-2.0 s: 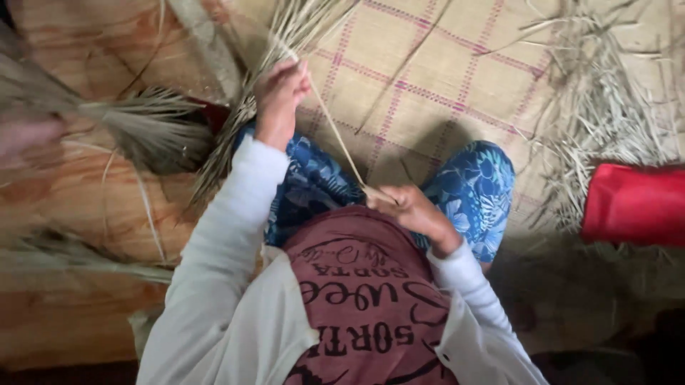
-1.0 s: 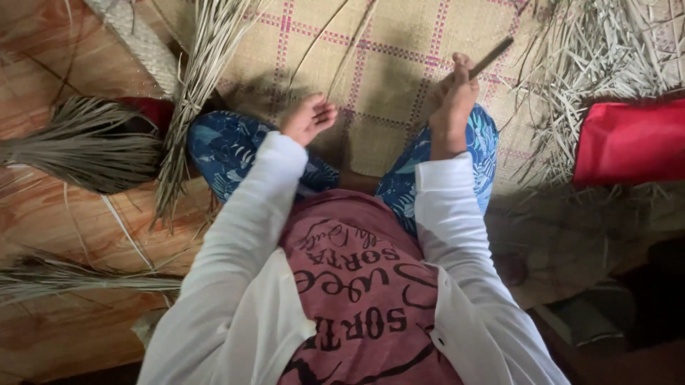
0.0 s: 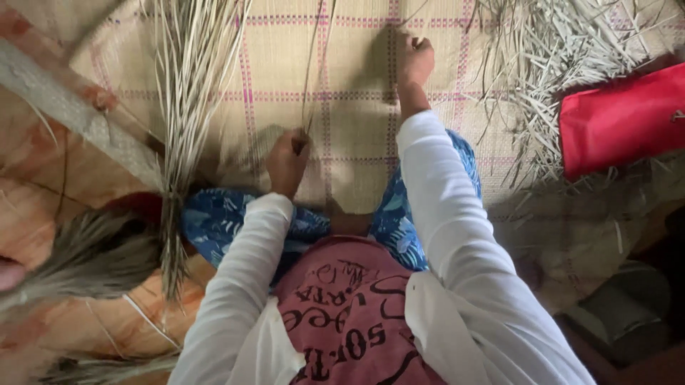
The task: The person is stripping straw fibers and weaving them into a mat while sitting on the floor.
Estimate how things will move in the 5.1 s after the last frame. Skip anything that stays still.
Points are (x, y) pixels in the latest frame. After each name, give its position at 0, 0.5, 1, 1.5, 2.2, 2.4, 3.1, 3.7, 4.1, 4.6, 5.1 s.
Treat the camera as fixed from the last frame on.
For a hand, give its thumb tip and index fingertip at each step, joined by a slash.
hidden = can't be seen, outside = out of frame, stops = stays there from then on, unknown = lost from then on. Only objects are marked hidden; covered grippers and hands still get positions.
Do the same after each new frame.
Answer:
flat bamboo scraper: (410, 41) (409, 34) (483, 71) (485, 7) (639, 42) (644, 50) (377, 142) (304, 181) (300, 192) (313, 196) (282, 208)
thin straw strip: (311, 53) (317, 55) (297, 74) stops
thin straw strip: hidden hidden hidden hidden hidden (561, 49) (339, 156) (325, 163) (289, 166) (267, 209) (288, 197)
left hand: (307, 149)/(300, 139) (310, 144)/(303, 140) (255, 174)/(249, 166) (223, 188)/(215, 184) (217, 192)/(211, 189) (221, 192)/(210, 187) (324, 189)/(324, 181) (281, 207)/(287, 204) (276, 210)/(284, 214) (199, 248)/(204, 246) (268, 227)/(274, 227)
right hand: (407, 36)/(406, 46) (402, 37)/(400, 50) (470, 57)/(465, 55) (477, 20)/(484, 14) outside outside/(684, 12) (376, 146)/(350, 145) (307, 193)/(309, 197) (302, 189)/(310, 211) (311, 182)/(313, 206) (287, 213)/(296, 226)

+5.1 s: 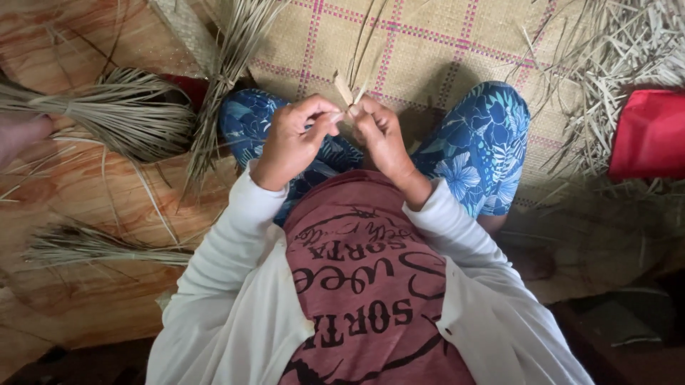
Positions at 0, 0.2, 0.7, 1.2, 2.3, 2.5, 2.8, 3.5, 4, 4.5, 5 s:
flat bamboo scraper: (350, 104) (376, 99) (342, 106) (376, 94) (455, 68) (555, 56) (609, 77) (401, 74) (394, 88) (406, 103) (374, 104)
thin straw strip: (362, 91) (343, 108) (359, 80) (332, 109) (389, 84) (401, 82) (430, 80) (353, 94) (372, 76) (290, 78) (324, 70)
left hand: (334, 114)/(341, 116) (298, 126)/(306, 125) (336, 121)/(340, 119) (272, 126)/(281, 125) (305, 124)/(309, 123) (273, 130)/(276, 129) (242, 134)/(244, 132) (325, 126)/(328, 123) (346, 117)/(340, 86) (288, 75)/(294, 72) (282, 24)/(292, 23)
right hand: (353, 109)/(356, 126) (376, 93)/(370, 117) (344, 118)/(346, 123) (376, 97)/(371, 113) (431, 73)/(427, 66) (545, 38)/(538, 36) (663, 41)/(638, 29) (384, 77)/(378, 78) (379, 76)/(371, 74) (390, 88)/(392, 86) (348, 119)/(342, 117)

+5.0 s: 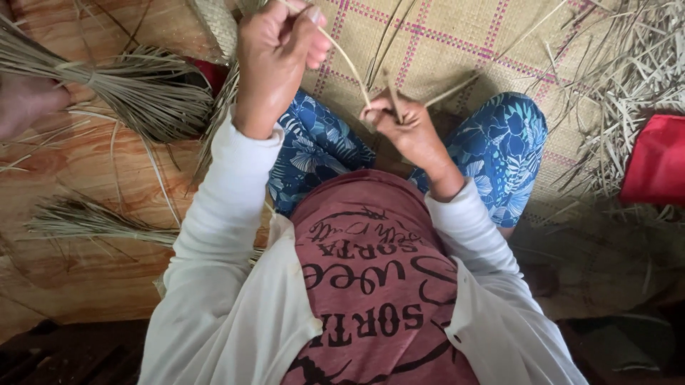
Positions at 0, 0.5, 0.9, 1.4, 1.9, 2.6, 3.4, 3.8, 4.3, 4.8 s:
flat bamboo scraper: (396, 105) (399, 104) (391, 107) (385, 111) (379, 126) (360, 147) (339, 171) (441, 72) (461, 69) (617, 81)
thin straw strip: (351, 66) (363, 68) (363, 74) (371, 66) (364, 76) (345, 76) (320, 93) (354, 181) (400, 173) (454, 77)
left hand: (316, 16)/(326, 17) (302, 11)/(309, 16) (368, 93)/(371, 84) (375, 72)/(376, 68) (371, 41)/(369, 37) outside outside (382, 18)/(391, 21) (413, 70)/(411, 75) (334, 93)/(333, 102)
right hand: (368, 118)/(362, 116) (380, 108)/(370, 109) (374, 105)/(366, 115) (367, 111)/(364, 113) (362, 122)/(357, 126) (348, 152)/(344, 143) (332, 174)/(334, 173) (411, 64)/(409, 48) (435, 61)/(435, 56) (610, 52)/(615, 59)

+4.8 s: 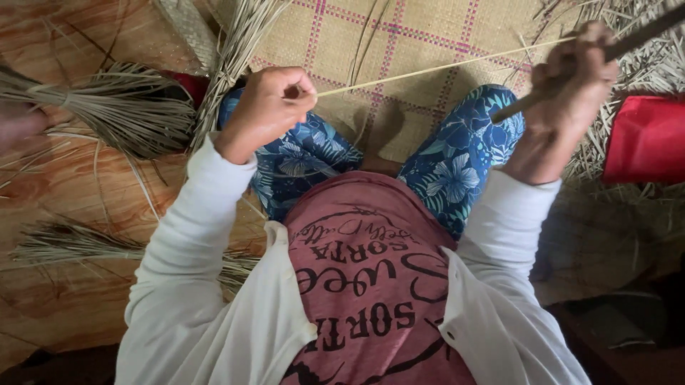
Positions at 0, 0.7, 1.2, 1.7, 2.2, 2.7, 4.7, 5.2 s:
flat bamboo scraper: (589, 64) (414, 122) (361, 93) (396, 104) (361, 106) (440, 105) hidden (422, 62)
thin straw strip: (428, 72) (354, 180) (408, 74) (367, 103) (376, 97) hidden (357, 25) (373, 31)
left hand: (312, 96)/(311, 105) (326, 75)/(328, 77) (353, 106)/(357, 106) (328, 117)/(333, 120) (354, 116)/(359, 114) (267, 100)/(277, 100) (342, 71)/(342, 73) (331, 76)/(330, 73)
right hand: (579, 36)/(585, 42) (403, 115)/(428, 93) (365, 102)/(360, 106) (400, 90)/(387, 119) (364, 111)/(365, 129) (463, 77)/(437, 96) outside (416, 68)/(418, 73)

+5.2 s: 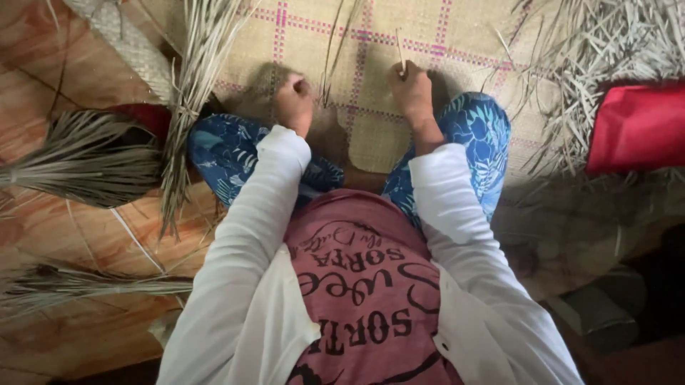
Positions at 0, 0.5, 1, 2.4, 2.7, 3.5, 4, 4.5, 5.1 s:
flat bamboo scraper: (402, 64) (425, 70) (402, 73) (562, 70) (383, 125) (404, 127) (363, 91) (289, 58) outside
thin straw strip: hidden hidden hidden hidden hidden hidden (236, 10) (327, 48) (367, 28)
left hand: (308, 85)/(307, 82) (315, 88)/(312, 86) (309, 92)/(306, 91) (246, 117)/(239, 99) (167, 122)/(163, 108) (231, 50)/(219, 44) (218, 48)/(216, 35) (265, 94)/(268, 87) (215, 90)/(221, 84)
right hand: (396, 71)/(399, 76) (402, 78)/(400, 75) (384, 80)/(381, 80) (558, 52)/(563, 43) (393, 95)/(370, 105) (405, 102)/(396, 99) (370, 102)/(362, 101) (298, 70)/(298, 78) (446, 4)/(436, 23)

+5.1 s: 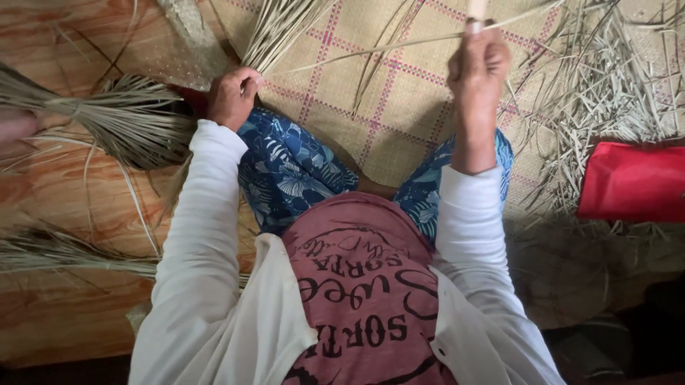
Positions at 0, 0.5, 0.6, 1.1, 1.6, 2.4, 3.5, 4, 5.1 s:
flat bamboo scraper: (474, 24) (431, 105) (379, 97) (361, 95) (350, 100) (362, 111) (356, 107) (351, 123) (360, 102)
thin straw strip: (401, 44) (371, 79) (414, 97) (407, 105) (398, 104) (371, 111) (407, 96) (376, 117) (389, 104)
left hand: (251, 82)/(257, 78) (334, 96)/(336, 97) (349, 101)/(351, 103) (332, 106)/(334, 90) (337, 103)/(346, 104) (297, 72)/(302, 77) (345, 103)/(352, 101) (314, 65)/(321, 69) (345, 94)/(353, 96)
right hand: (475, 29)/(463, 44) (419, 102)/(412, 99) (383, 100)/(378, 109) (363, 97)/(354, 115) (346, 111)/(341, 116) (361, 122)/(357, 137) (355, 121)/(350, 126) (352, 137)/(348, 145) (358, 116)/(355, 114)

